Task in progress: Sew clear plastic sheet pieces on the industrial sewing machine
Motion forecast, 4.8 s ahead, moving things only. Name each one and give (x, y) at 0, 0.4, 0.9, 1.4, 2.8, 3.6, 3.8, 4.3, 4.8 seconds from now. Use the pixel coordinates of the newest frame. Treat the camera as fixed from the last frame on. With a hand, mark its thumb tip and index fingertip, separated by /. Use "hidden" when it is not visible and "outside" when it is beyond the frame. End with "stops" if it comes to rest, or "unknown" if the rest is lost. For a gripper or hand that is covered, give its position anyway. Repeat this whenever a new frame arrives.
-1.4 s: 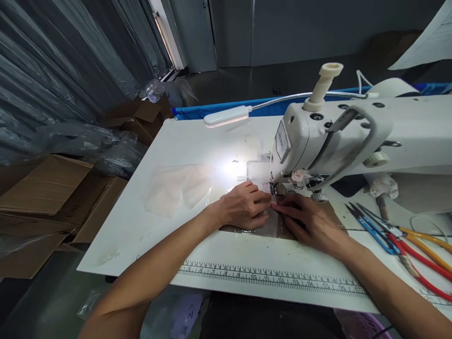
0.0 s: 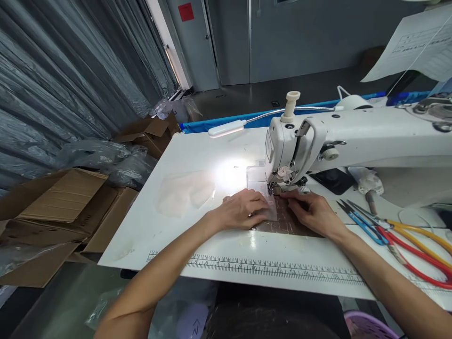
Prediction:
clear plastic sheet piece: (261, 200) (260, 201) (261, 203) (261, 205) (263, 203) (261, 194) (261, 195) (260, 191) (259, 188)
left hand: (266, 215)/(267, 209) (266, 213)/(263, 215) (266, 208)/(263, 212) (268, 214)/(269, 216) (269, 216)/(269, 218) (265, 225)/(268, 218) (266, 224)/(267, 214) (266, 219)/(269, 204) (267, 216)/(268, 197)
right hand: (290, 202)/(280, 196) (289, 205)/(278, 198) (275, 217)/(271, 216) (276, 217)/(271, 221) (282, 212)/(270, 203) (282, 208)/(271, 199) (281, 210)/(271, 200) (282, 211)/(271, 200) (285, 205)/(275, 195)

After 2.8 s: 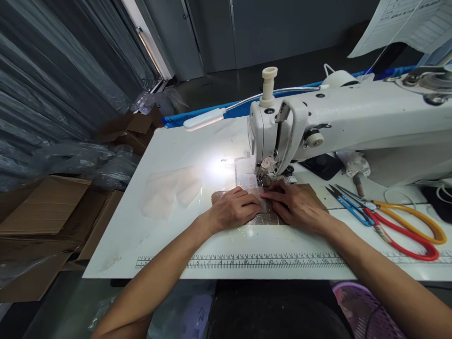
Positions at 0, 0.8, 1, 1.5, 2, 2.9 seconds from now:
clear plastic sheet piece: (253, 196) (251, 188) (250, 188) (249, 185) (248, 181) (246, 176)
left hand: (259, 209)/(259, 211) (255, 219)/(258, 211) (256, 217)/(257, 207) (256, 213)/(258, 196) (257, 210)/(257, 190) (260, 203)/(256, 184)
right hand: (272, 204)/(260, 196) (272, 200)/(261, 192) (271, 202)/(261, 192) (271, 203)/(260, 192) (274, 197)/(264, 187) (282, 191)/(277, 185)

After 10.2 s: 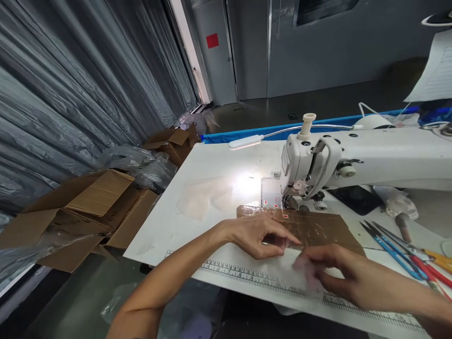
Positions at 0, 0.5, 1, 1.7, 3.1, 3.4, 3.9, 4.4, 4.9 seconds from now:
clear plastic sheet piece: (300, 273) (294, 224) (298, 227) (268, 222) (272, 220) stops
small clear plastic sheet piece: (282, 247) (268, 219) (271, 225) (261, 220) (270, 219) stops
left hand: (285, 255)/(307, 251) (268, 208)/(267, 198) (277, 251)/(281, 230) (259, 222)/(258, 203) (262, 215)/(255, 198) (262, 216)/(255, 198) (273, 217)/(272, 212) (282, 215)/(282, 206) (281, 217)/(284, 202)
right hand: (313, 271)/(301, 263) (309, 209)/(311, 220) (312, 225)/(314, 226) (289, 235)/(278, 224) (301, 241)/(285, 234) (301, 241)/(285, 234) (300, 240)/(285, 233) (297, 232)/(285, 223) (297, 230)/(283, 216)

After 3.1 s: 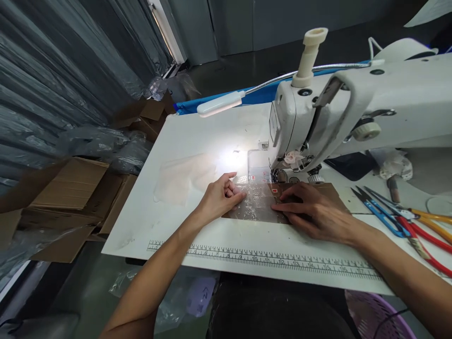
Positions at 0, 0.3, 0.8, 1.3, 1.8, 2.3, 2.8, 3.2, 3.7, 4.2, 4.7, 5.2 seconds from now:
clear plastic sheet piece: (259, 199) (259, 199) (263, 199) (263, 197) (262, 196) (262, 195) (261, 194) (263, 195) (263, 193) (263, 189) (260, 180) (261, 186)
small clear plastic sheet piece: (256, 200) (256, 200) (260, 200) (261, 198) (260, 197) (260, 196) (259, 195) (261, 196) (262, 194) (262, 190) (259, 181) (260, 187)
left hand: (247, 195)/(239, 176) (247, 195)/(240, 175) (260, 195)/(258, 190) (270, 191)/(270, 181) (269, 194)/(271, 177) (269, 195)/(272, 178) (271, 195)/(272, 178) (273, 198)/(269, 183) (271, 207)/(272, 195) (271, 198)/(270, 185) (267, 189)/(267, 177) (268, 205)/(266, 204)
right hand: (289, 217)/(272, 211) (289, 216)/(273, 211) (288, 216)/(273, 210) (285, 208)/(273, 199) (285, 206)/(271, 193) (287, 207)/(271, 195) (286, 206)/(272, 195) (287, 208)/(273, 197) (287, 207)/(273, 194) (286, 208)/(273, 192) (299, 191)/(287, 187) (294, 189)/(290, 193)

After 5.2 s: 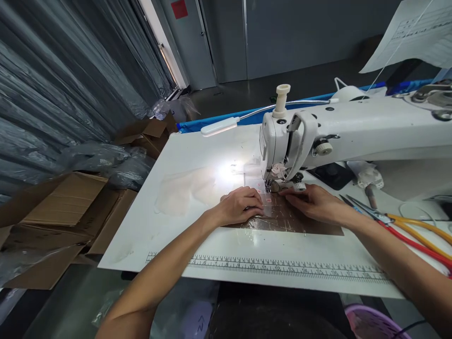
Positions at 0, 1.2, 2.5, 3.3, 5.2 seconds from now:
clear plastic sheet piece: (257, 196) (257, 199) (260, 199) (257, 194) (256, 185)
small clear plastic sheet piece: (256, 197) (255, 200) (258, 200) (256, 195) (255, 186)
left hand: (264, 213)/(262, 213) (266, 220)/(265, 205) (263, 214)/(263, 216) (265, 223)/(263, 213) (268, 211)/(263, 194)
right hand: (286, 198)/(284, 202) (272, 212)/(268, 211) (280, 203)/(268, 195) (277, 205)/(267, 196) (291, 196)/(282, 192)

